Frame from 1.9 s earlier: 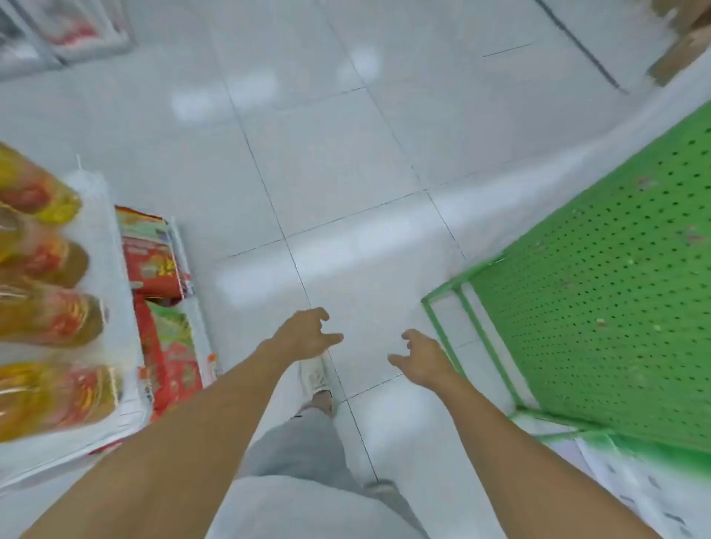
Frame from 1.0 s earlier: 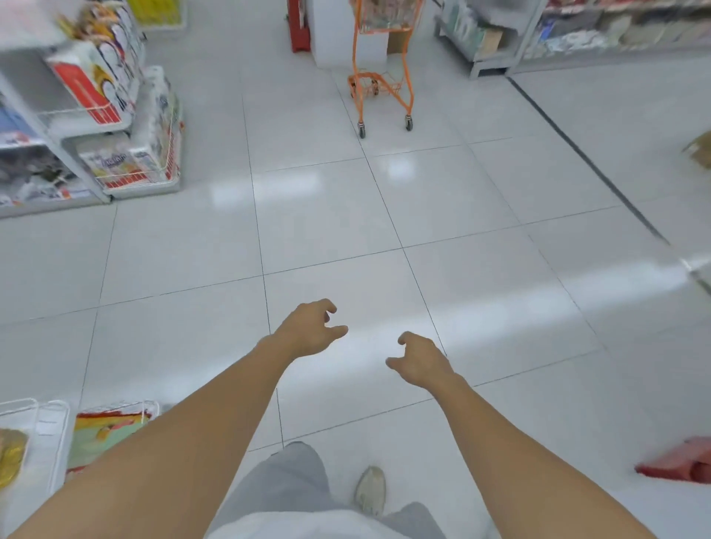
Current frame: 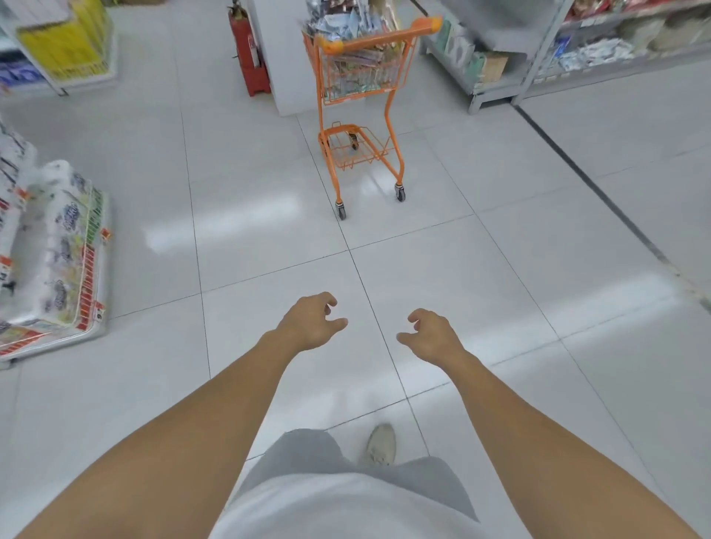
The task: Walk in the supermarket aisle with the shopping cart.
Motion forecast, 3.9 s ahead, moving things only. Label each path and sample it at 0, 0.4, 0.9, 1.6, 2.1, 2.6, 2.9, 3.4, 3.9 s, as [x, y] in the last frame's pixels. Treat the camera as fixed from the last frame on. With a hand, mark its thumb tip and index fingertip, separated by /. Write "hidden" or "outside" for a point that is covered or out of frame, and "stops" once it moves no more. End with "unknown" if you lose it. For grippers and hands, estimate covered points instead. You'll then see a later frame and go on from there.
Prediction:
orange shopping cart: [363, 89] [363, 89] [363, 89] [358, 89] [340, 98] [321, 134] [309, 168] [298, 244] [292, 341]
left hand: [345, 319]/[335, 305] [340, 180]/[332, 179] [381, 69]/[374, 69] [372, 45]/[357, 55] [385, 57]/[374, 66] [394, 92]/[390, 101] [396, 127]/[397, 139] [402, 192]/[408, 199] [389, 252]/[403, 251]
right hand: [398, 337]/[410, 321] [386, 193]/[394, 188] [408, 78]/[413, 73] [395, 44]/[407, 42] [403, 51]/[410, 51] [403, 82]/[403, 80] [400, 109]/[395, 107] [381, 162]/[375, 157] [341, 222]/[332, 217]

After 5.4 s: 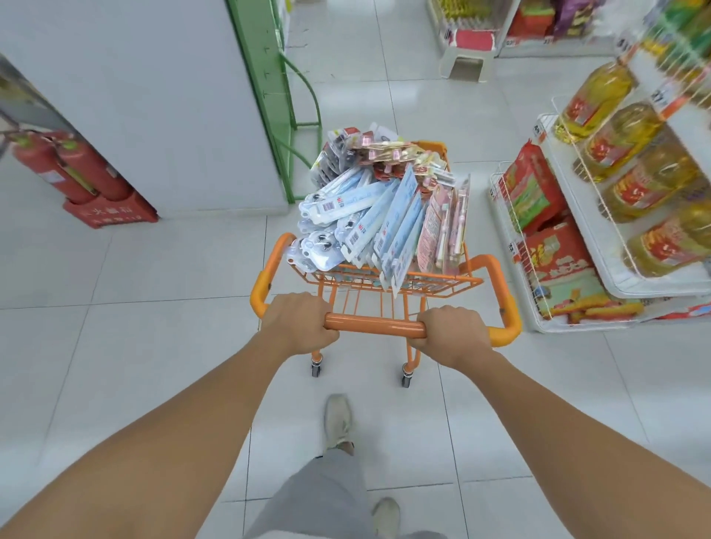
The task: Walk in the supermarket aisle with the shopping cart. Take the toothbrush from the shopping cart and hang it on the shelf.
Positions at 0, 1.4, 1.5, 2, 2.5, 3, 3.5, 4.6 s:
orange shopping cart: [380, 253] [361, 217] stops
red and yellow toothbrush pack: hidden hidden hidden hidden hidden hidden [381, 37] [390, 16]
red and yellow toothbrush pack: hidden hidden hidden hidden hidden hidden [404, 65] [409, 42]
left hand: [330, 327]/[314, 331] [438, 59]/[439, 63] [426, 54]/[428, 55] [394, 37]/[396, 40] [365, 45]/[369, 43] [372, 48]/[375, 47] [402, 59]/[413, 74] [421, 40]/[414, 50]
right hand: [415, 333]/[430, 338] [471, 71]/[475, 72] [469, 65]/[472, 65] [398, 26]/[403, 22] [362, 35]/[363, 35] [342, 35]/[341, 28] [372, 50]/[356, 53] [368, 30]/[371, 28]

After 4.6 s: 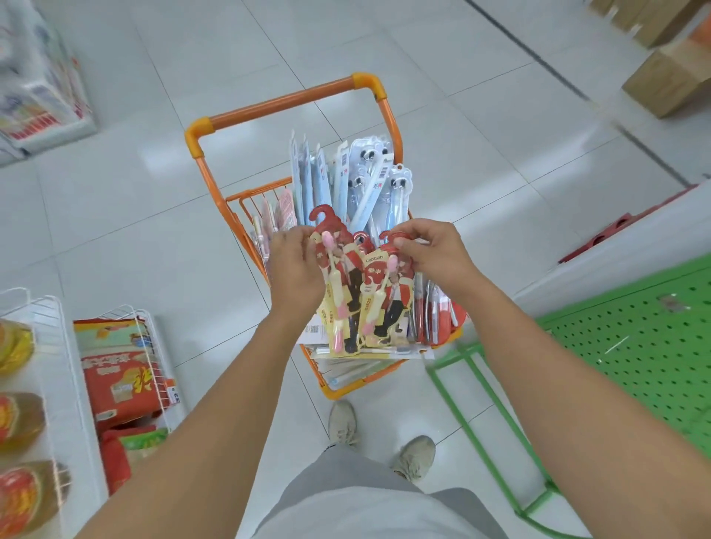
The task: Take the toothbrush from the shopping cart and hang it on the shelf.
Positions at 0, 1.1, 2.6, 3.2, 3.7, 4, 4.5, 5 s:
red and yellow toothbrush pack: [337, 283] outside outside outside outside outside outside outside

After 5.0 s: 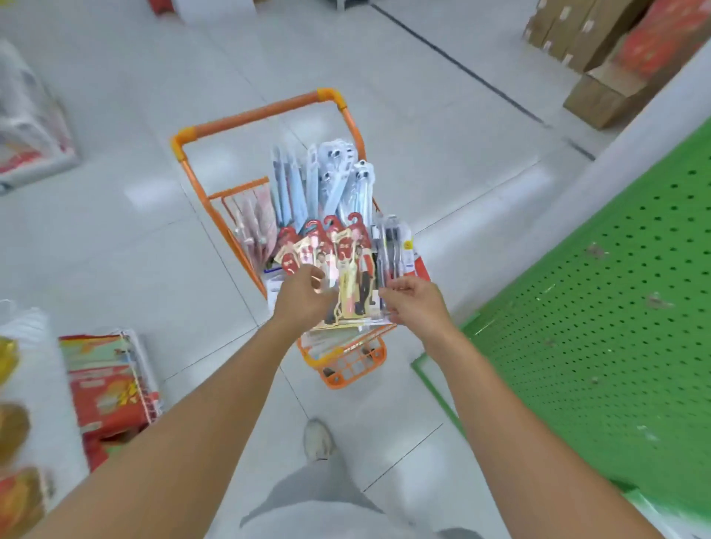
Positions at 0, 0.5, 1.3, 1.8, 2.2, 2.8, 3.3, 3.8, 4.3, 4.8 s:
red and yellow toothbrush pack: [358, 267] [351, 262] [343, 251] [391, 244] [594, 406] outside outside outside outside hidden
red and yellow toothbrush pack: [317, 261] [308, 269] [307, 272] [348, 244] [537, 336] outside outside outside outside outside
left hand: [336, 288]/[323, 280] [328, 283]/[299, 279] [316, 282]/[302, 274] [351, 260]/[349, 238] [566, 387]/[567, 346] outside outside outside outside outside
right hand: [380, 293]/[384, 291] [346, 249]/[360, 229] [337, 234]/[348, 213] [389, 214]/[401, 191] [617, 343]/[644, 319] outside outside outside outside outside

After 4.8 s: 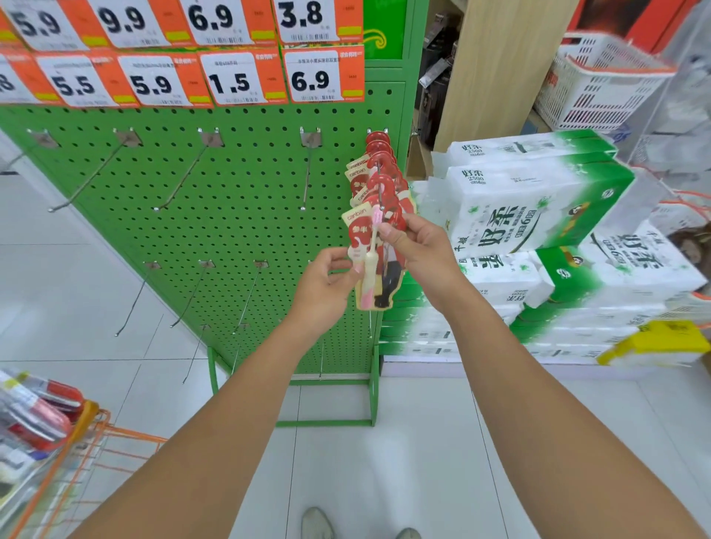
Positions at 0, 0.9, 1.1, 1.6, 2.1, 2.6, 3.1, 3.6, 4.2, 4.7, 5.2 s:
red and yellow toothbrush pack: [377, 250] [386, 227] [386, 227] [386, 227] [386, 227] [386, 227] [386, 227] [386, 227] hidden hidden hidden
red and yellow toothbrush pack: hidden outside outside outside outside outside [22, 385] [294, 341] [385, 278] [388, 229] [373, 207]
red and yellow toothbrush pack: hidden outside outside outside outside outside [0, 415] [254, 347] [313, 295] [348, 289] [374, 279]
left hand: [359, 262]/[354, 253] [80, 414]/[75, 416] outside outside outside outside outside [249, 353]/[248, 337] [325, 291]/[322, 278] [345, 277]/[356, 267] [375, 270]/[382, 262]
right hand: [380, 231]/[378, 223] [113, 406]/[117, 409] outside outside outside outside [0, 386]/outside [285, 328]/[275, 325] [398, 258]/[388, 256] [391, 218]/[399, 250] [395, 254]/[385, 255]

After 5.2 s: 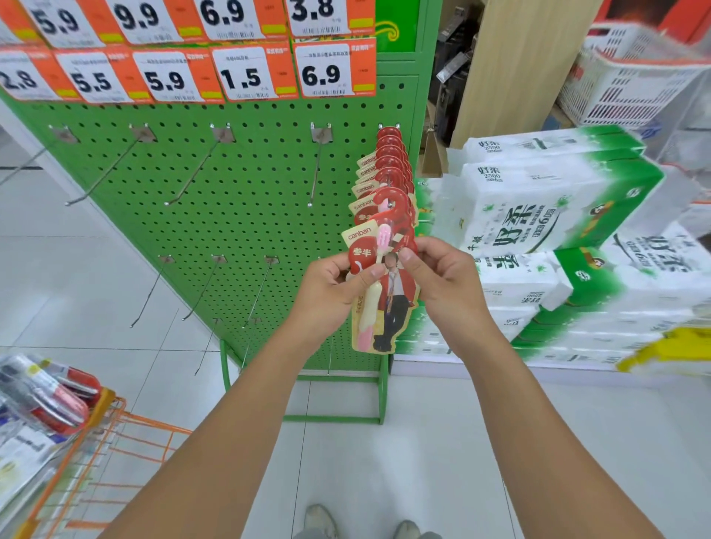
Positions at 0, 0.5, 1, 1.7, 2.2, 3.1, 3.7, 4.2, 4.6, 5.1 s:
red and yellow toothbrush pack: [381, 278] [388, 247] [399, 239] stops
Colgate twin toothbrush pack: hidden hidden hidden outside [18, 392] outside [47, 320] [279, 275] [308, 274] [308, 268]
Colgate twin toothbrush pack: hidden hidden hidden outside outside outside outside [216, 277] [244, 276] [245, 274]
left hand: [381, 268]/[388, 260] [344, 260]/[348, 258] [228, 348]/[232, 349] outside [12, 406]/[13, 411] outside [11, 338]/[13, 325] [232, 304]/[234, 284] [254, 296]/[257, 281] [254, 290]/[258, 276]
right hand: [402, 252]/[391, 253] [405, 224]/[403, 246] [321, 319]/[322, 325] outside [25, 385]/[38, 375] outside [75, 314]/[67, 312] [294, 274]/[289, 273] [326, 268]/[319, 267] [327, 264]/[319, 262]

